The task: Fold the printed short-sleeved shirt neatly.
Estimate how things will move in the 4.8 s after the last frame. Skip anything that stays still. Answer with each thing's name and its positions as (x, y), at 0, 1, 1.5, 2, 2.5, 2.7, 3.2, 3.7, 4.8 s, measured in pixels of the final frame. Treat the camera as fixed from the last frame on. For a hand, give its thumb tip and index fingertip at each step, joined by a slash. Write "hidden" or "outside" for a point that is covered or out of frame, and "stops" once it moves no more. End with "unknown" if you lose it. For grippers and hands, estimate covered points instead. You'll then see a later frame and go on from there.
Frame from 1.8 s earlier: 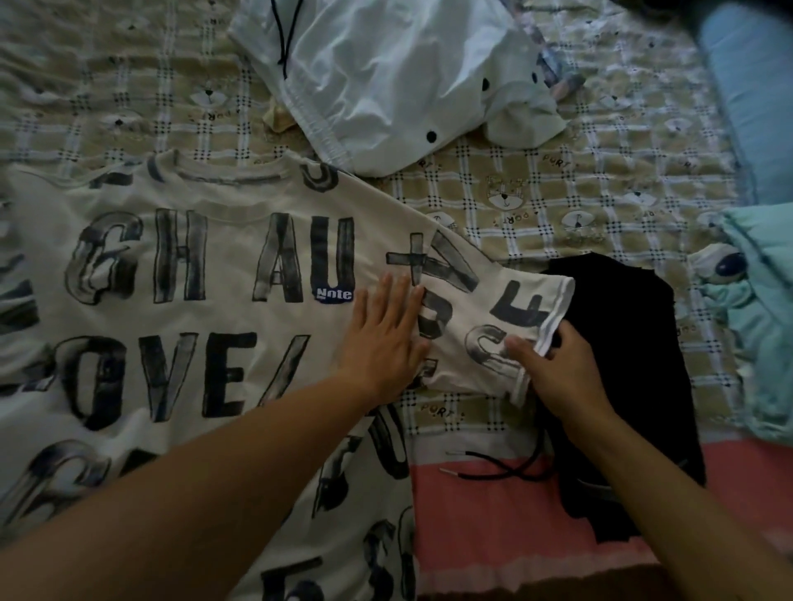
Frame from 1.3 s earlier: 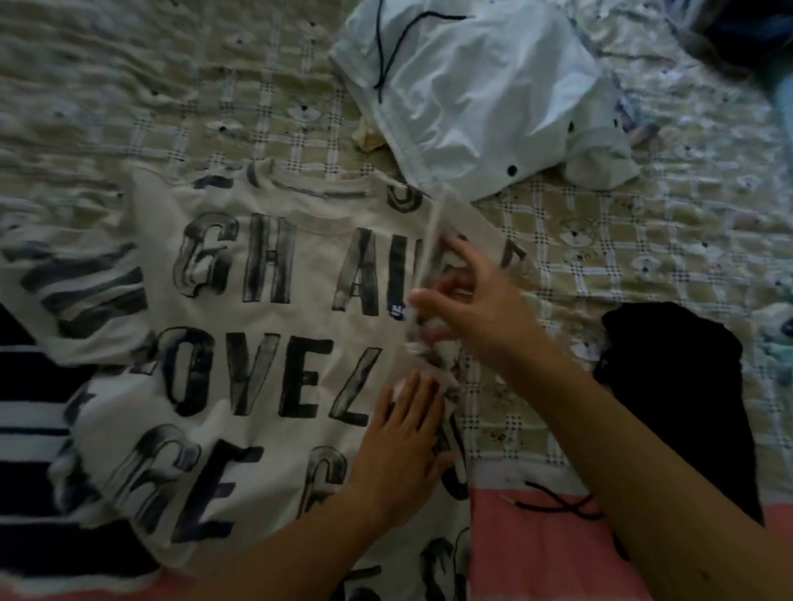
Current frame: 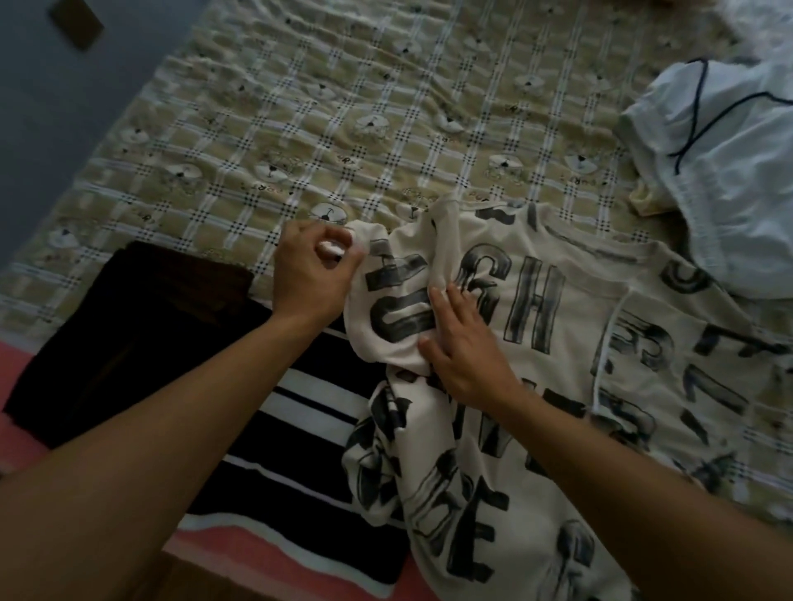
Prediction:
beige T-shirt with black letter print: (545, 415) (543, 412) (543, 418) (554, 437) (546, 430) (530, 429) (520, 421) (560, 344) (578, 364)
left hand: (361, 239)/(348, 238) (302, 214)/(262, 172) (353, 299)/(350, 189) (516, 260)/(515, 236) (447, 363)/(465, 349) (398, 404)/(404, 382) (513, 287)/(509, 204) (605, 156)/(605, 127) (362, 509)/(359, 475)
right hand: (422, 331)/(435, 284) (448, 315)/(466, 274) (448, 337)/(473, 290) (606, 318)/(539, 314) (524, 352)/(541, 327) (525, 385)/(539, 358) (676, 354)/(715, 308) outside outside

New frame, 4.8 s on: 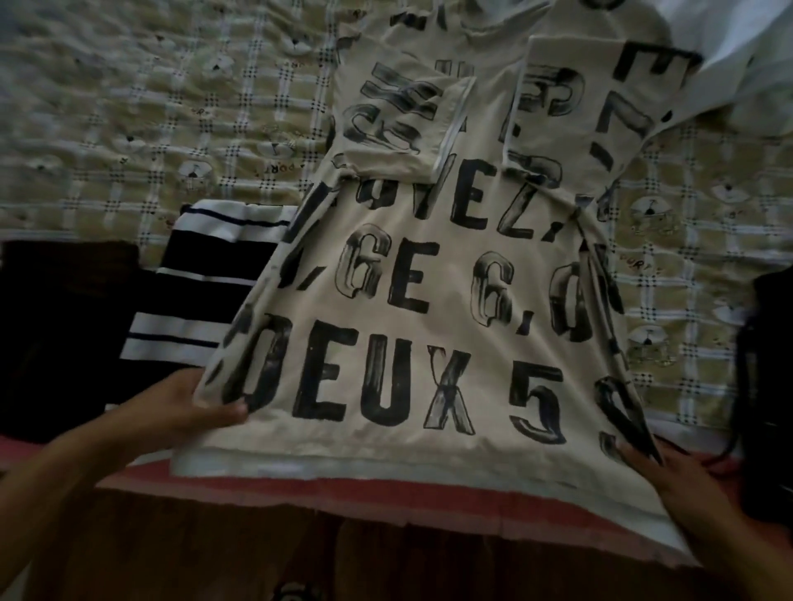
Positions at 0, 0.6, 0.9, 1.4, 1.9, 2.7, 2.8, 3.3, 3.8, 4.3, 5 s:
beige T-shirt with black letter print: (446, 254) (446, 239) (446, 229) (442, 239) (431, 344) (433, 349) (432, 351) (422, 345) (416, 352) (428, 351) (420, 355)
left hand: (255, 413)/(254, 389) (375, 139)/(359, 122) (417, 82)/(404, 5) (407, 57)/(412, 35) (278, 351)/(303, 337) (271, 399)/(295, 375) (264, 366)/(279, 346) (297, 468)/(311, 432) (345, 227)/(328, 212) (466, 364)/(477, 319) (549, 436)/(541, 401)
right hand: (613, 446)/(607, 443) (607, 123)/(661, 74) (578, 76)/outside (597, 88)/(596, 69) (580, 436)/(559, 393) (579, 442)/(564, 426) (610, 382)/(586, 378) (578, 513)/(577, 481) (589, 285)/(586, 291) (590, 294)/(623, 279) (588, 369)/(603, 332)

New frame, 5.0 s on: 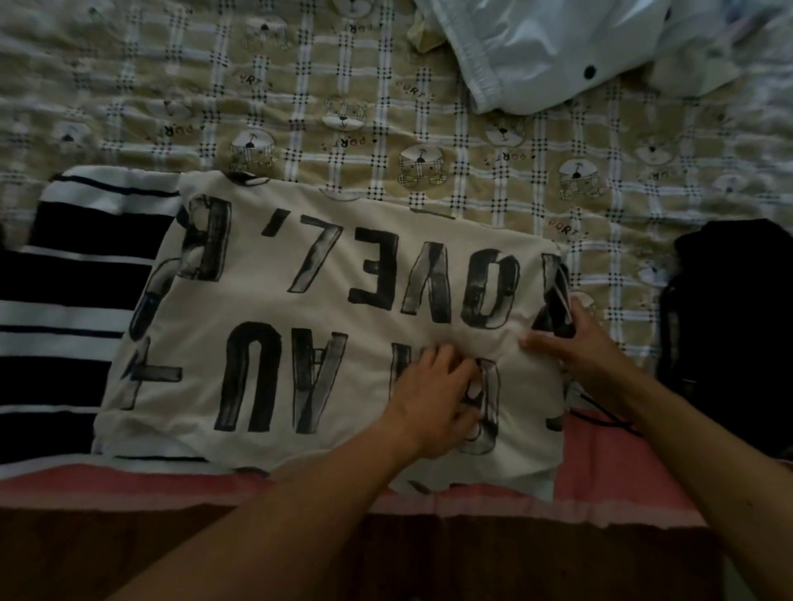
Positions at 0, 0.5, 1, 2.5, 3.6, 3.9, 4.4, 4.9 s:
beige T-shirt with black letter print: (353, 335) (230, 340) (254, 333) (259, 331) (258, 326) (389, 330) (571, 354) (597, 356)
left hand: (479, 408)/(472, 374) (179, 286)/(253, 297) (190, 266)/(172, 263) (200, 202)/(190, 192) (227, 360)/(216, 314) (330, 353)/(333, 272) (511, 390)/(503, 344) (601, 327)/(619, 260)
right hand: (515, 337)/(533, 299) (174, 315)/(210, 255) (221, 428)/(233, 401) (350, 183)/(353, 202) (288, 390)/(293, 321) (494, 343)/(515, 240) (637, 442)/(647, 380) (650, 345)/(672, 304)

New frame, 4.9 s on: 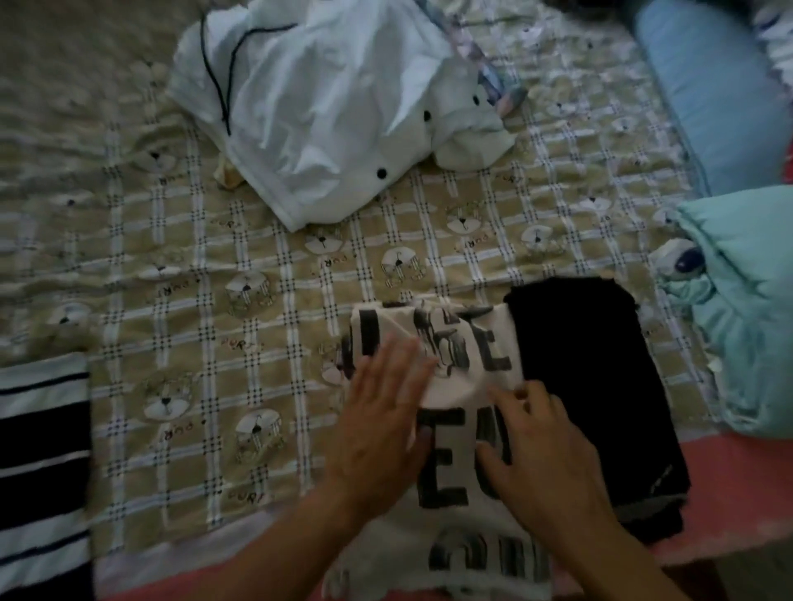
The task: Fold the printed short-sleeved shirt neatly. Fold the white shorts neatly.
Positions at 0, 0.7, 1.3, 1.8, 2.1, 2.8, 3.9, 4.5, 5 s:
white shorts with black drawstring: (328, 105) (315, 99) outside hidden hidden hidden hidden hidden hidden
left hand: (428, 421)/(424, 354) (278, 352)/(272, 337) outside unknown
right hand: (468, 433)/(483, 382) (293, 191)/(306, 188) unknown

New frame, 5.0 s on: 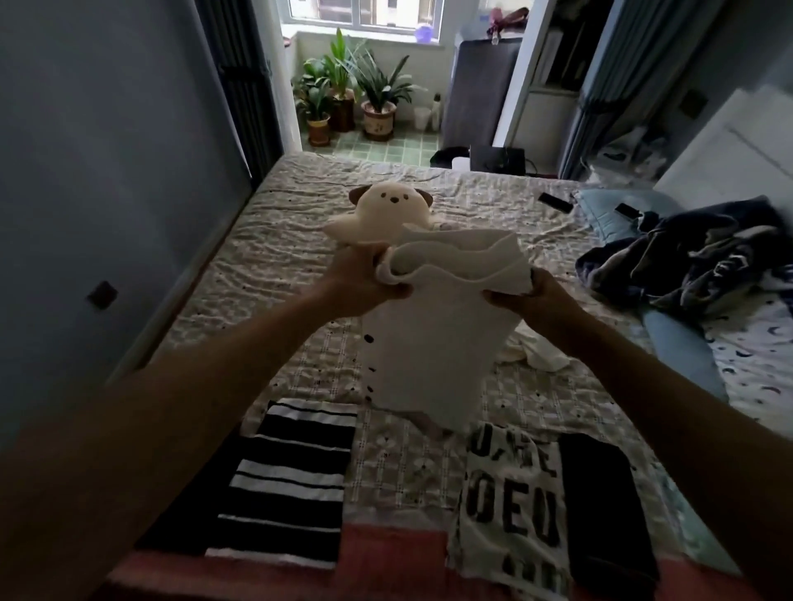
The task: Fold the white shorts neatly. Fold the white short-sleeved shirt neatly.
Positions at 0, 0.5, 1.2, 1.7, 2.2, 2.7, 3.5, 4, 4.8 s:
white shorts with black drawstring: (440, 328) (404, 486) (404, 464) (403, 465) (403, 468) (446, 457) (620, 514) (622, 511) (598, 475)
white T-shirt with square logo: (540, 349) (540, 349) (540, 349) (540, 349) (540, 349) (540, 349) (540, 349) (540, 349) (512, 344)
left hand: (414, 293)/(406, 265) (374, 568)/(371, 541) (404, 466)/(400, 432) (400, 472)/(393, 439) (382, 468)/(361, 459) (434, 465)/(427, 466) (602, 503)/(594, 457) (621, 498)/(613, 468) (487, 405)/(487, 403)
right hand: (482, 296)/(483, 275) (423, 556)/(422, 524) (414, 449)/(431, 421) (410, 470)/(426, 442) (425, 473)/(444, 470) (478, 462)/(487, 438) (652, 518)/(688, 506) (626, 484)/(648, 479) (520, 354)/(527, 350)

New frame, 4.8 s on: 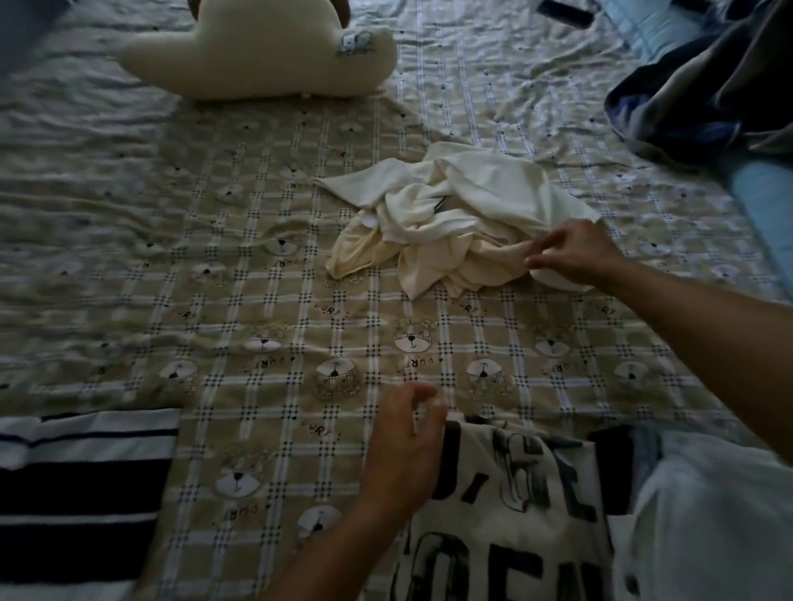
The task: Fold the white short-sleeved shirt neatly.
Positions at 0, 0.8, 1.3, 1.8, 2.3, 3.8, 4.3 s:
white T-shirt with square logo: (477, 198) (425, 387) hidden hidden hidden hidden hidden
left hand: (440, 393)/(441, 386) (412, 414)/(404, 336) unknown
right hand: (515, 265)/(529, 256) (506, 487)/(470, 454) unknown

